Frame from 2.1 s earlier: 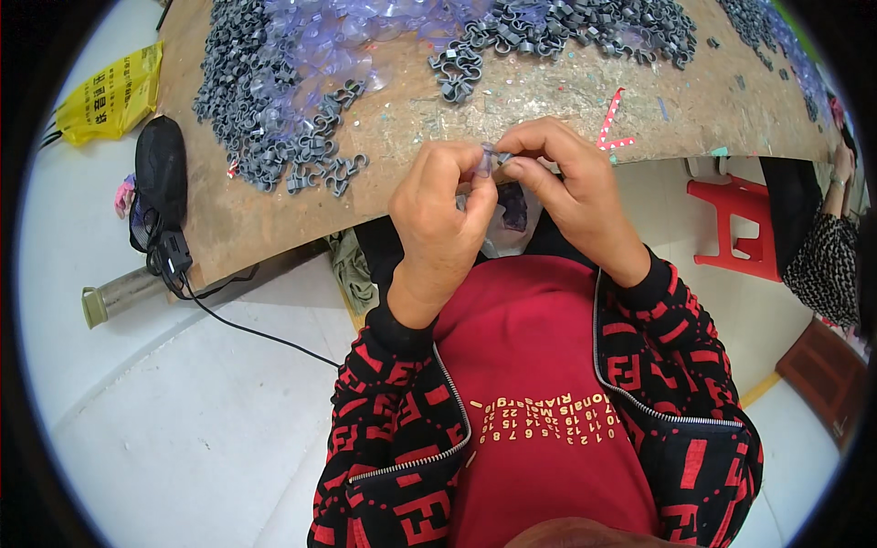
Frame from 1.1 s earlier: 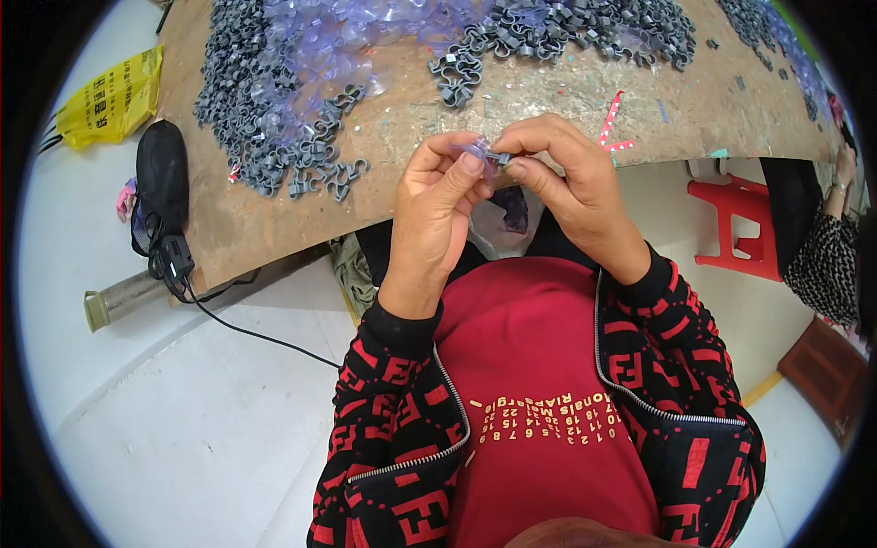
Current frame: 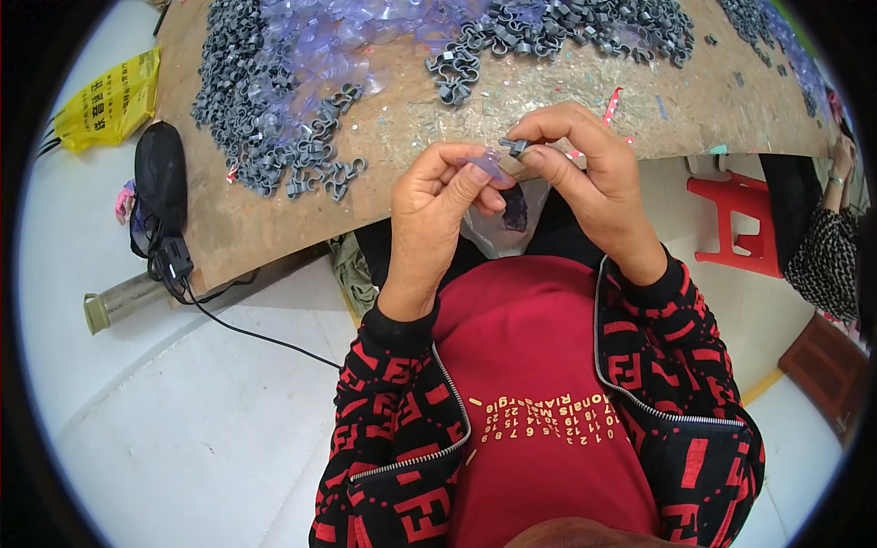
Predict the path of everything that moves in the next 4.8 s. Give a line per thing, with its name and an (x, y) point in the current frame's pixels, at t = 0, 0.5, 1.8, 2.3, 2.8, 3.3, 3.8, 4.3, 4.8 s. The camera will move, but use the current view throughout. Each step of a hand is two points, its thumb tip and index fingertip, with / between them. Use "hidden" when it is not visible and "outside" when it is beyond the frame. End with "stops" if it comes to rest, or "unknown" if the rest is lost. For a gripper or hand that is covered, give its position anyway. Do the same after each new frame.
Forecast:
translucent purple plastic piece: (488, 164) (483, 168) (483, 163) (481, 161) (486, 161) (498, 163) (491, 158) (487, 160) (481, 147)
grey plastic clip: (515, 147) (507, 164) (498, 165) (488, 146) (500, 139) (517, 139) (503, 146) stops
left hand: (478, 163)/(488, 153) (479, 173)/(477, 151) (468, 170)/(472, 152) (457, 164)/(461, 147) (469, 163)/(471, 146) (482, 165)/(487, 152) (478, 159)/(479, 144) (459, 159)/(472, 143) (477, 161)/(485, 127)
right hand: (526, 160)/(518, 142) (524, 168)/(516, 151) (512, 170)/(504, 150) (504, 143)/(493, 135) (502, 161)/(517, 140) (522, 162)/(523, 140) (513, 164)/(510, 144) (505, 151)/(491, 124) (503, 149)/(495, 129)

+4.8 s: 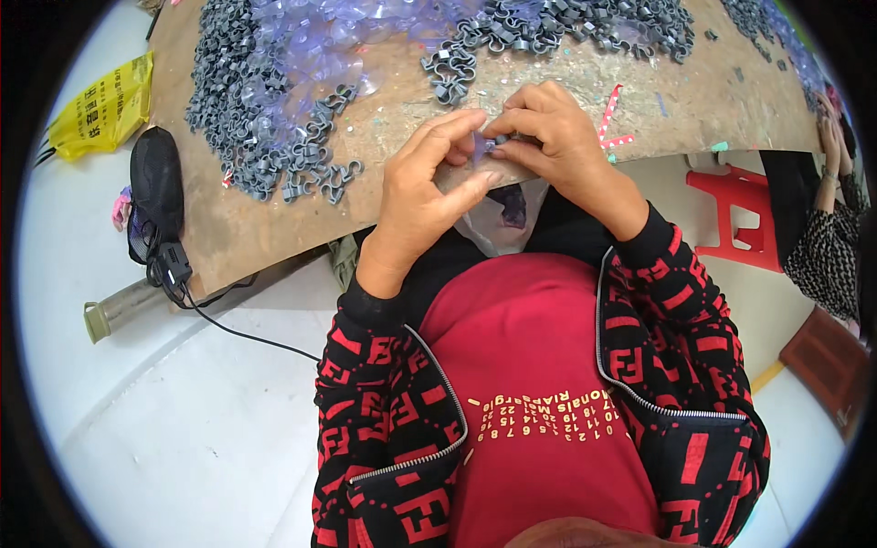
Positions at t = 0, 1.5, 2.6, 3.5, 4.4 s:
translucent purple plastic piece: (478, 147) (483, 140) (485, 138) (494, 136) (483, 133)
left hand: (475, 161)/(482, 126) (485, 149)/(481, 136) stops
right hand: (501, 148)/(492, 128) (511, 141)/(503, 123) (511, 141)/(505, 120) (509, 143)/(513, 129) (507, 137)/(496, 119)

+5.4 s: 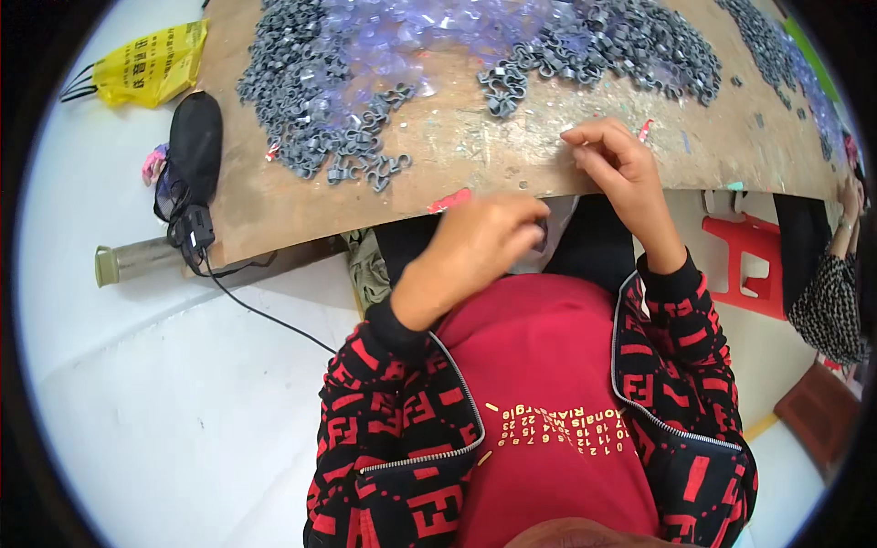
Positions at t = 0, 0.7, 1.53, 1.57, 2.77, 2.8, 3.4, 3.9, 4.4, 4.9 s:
translucent purple plastic piece: hidden (412, 82) hidden hidden hidden hidden (499, 205) (488, 139) (488, 136) (501, 138)
grey plastic clip: hidden hidden hidden hidden hidden hidden hidden hidden (500, 105) (537, 119)
translucent white plastic bag: (543, 238) (543, 238) (519, 237) (519, 235) (525, 234) (525, 234) (532, 231) stops
left hand: (527, 225)/(531, 205) (412, 92)/(412, 82) (500, 238)/(504, 231) (496, 237)/(499, 230) (492, 188)/(495, 168) (490, 187)/(493, 168) (493, 203)/(488, 205) (472, 139)/(473, 137) (479, 134)/(483, 133) (483, 131)/(488, 132)
right hand: (580, 150)/(567, 136) (525, 99)/(524, 93) (560, 220)/(552, 215) (562, 217)/(555, 212) (550, 215)/(537, 203) (554, 202)/(544, 189) (559, 180)/(549, 165) (530, 110)/(533, 97) (533, 118)/(512, 103) (541, 125)/(529, 102)

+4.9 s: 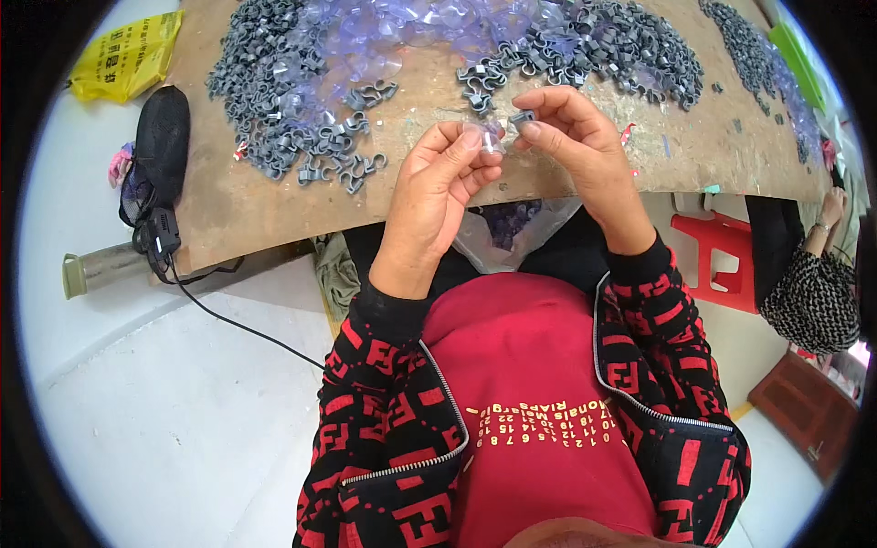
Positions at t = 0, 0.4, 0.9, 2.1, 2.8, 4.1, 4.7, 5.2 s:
translucent purple plastic piece: (484, 138) (486, 135) (502, 132) (502, 144) (507, 147) (505, 150) (504, 147) (496, 149)
grey plastic clip: (522, 121) (515, 128) (527, 133) (518, 145) (520, 148) (515, 151) (517, 151) (509, 155)
left hand: (466, 131)/(471, 132) (477, 141)/(476, 129) (505, 154)/(499, 138) (494, 156)/(489, 149) (495, 155)/(495, 146) (491, 156)/(493, 148) (495, 157)/(496, 148) (489, 158)/(486, 151)
right hand: (527, 127)/(515, 103) (518, 138)/(512, 115) (539, 130)/(524, 109) (526, 148)/(525, 131) (523, 153)/(527, 137) (520, 156)/(524, 141) (525, 158)/(519, 137) (523, 160)/(523, 145)

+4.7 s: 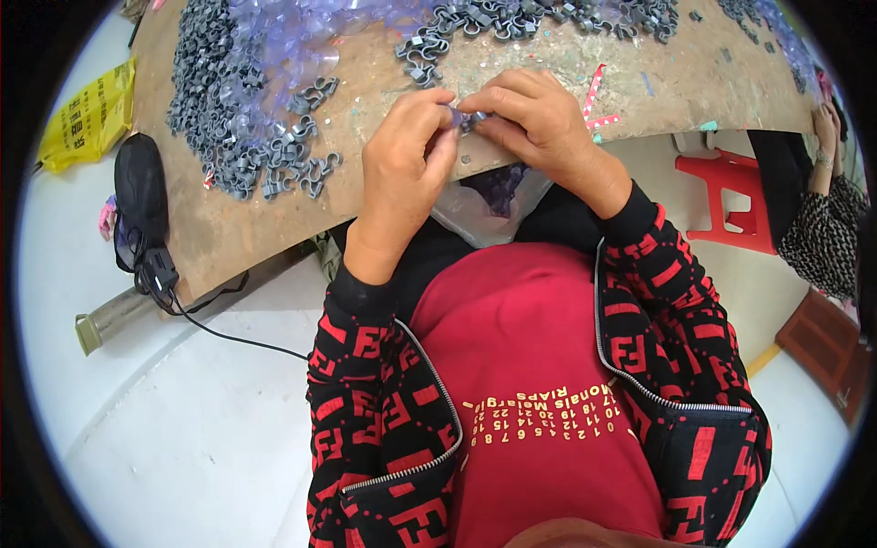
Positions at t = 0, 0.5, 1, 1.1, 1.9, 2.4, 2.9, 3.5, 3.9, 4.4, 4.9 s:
left hand: (449, 131)/(447, 121) (443, 133)/(437, 127) (442, 133)/(437, 104) (443, 133)/(441, 104) (446, 133)/(444, 115) (447, 134)/(448, 119) (449, 136)/(450, 122) (452, 138)/(453, 126) (454, 136)/(456, 117) (452, 131)/(452, 117) (450, 137)/(451, 126)

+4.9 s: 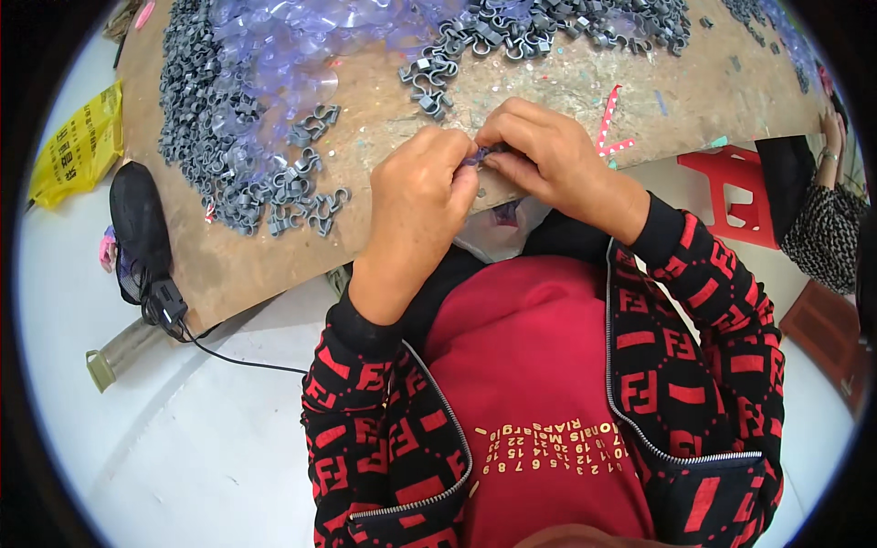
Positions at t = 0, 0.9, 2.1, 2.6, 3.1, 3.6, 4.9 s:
translucent purple plastic piece: (471, 159) (454, 143) (491, 155) (481, 160) (478, 148) (481, 147) (518, 205)
grey plastic clip: (486, 152) (481, 139) hidden (489, 152) (497, 144) (496, 139) (539, 186)
left hand: (465, 166)/(466, 154) (463, 155)/(454, 133) (479, 163)/(487, 147) (476, 161)/(478, 150) (476, 155)/(474, 142) (475, 153)/(474, 141) (528, 234)/(516, 185)
right hand: (494, 158)/(487, 141) (774, 261)/outside (508, 149)/(509, 135) (503, 154)/(500, 139) (588, 81)/(567, 44) (505, 144)/(500, 126) (554, 189)/(538, 166)

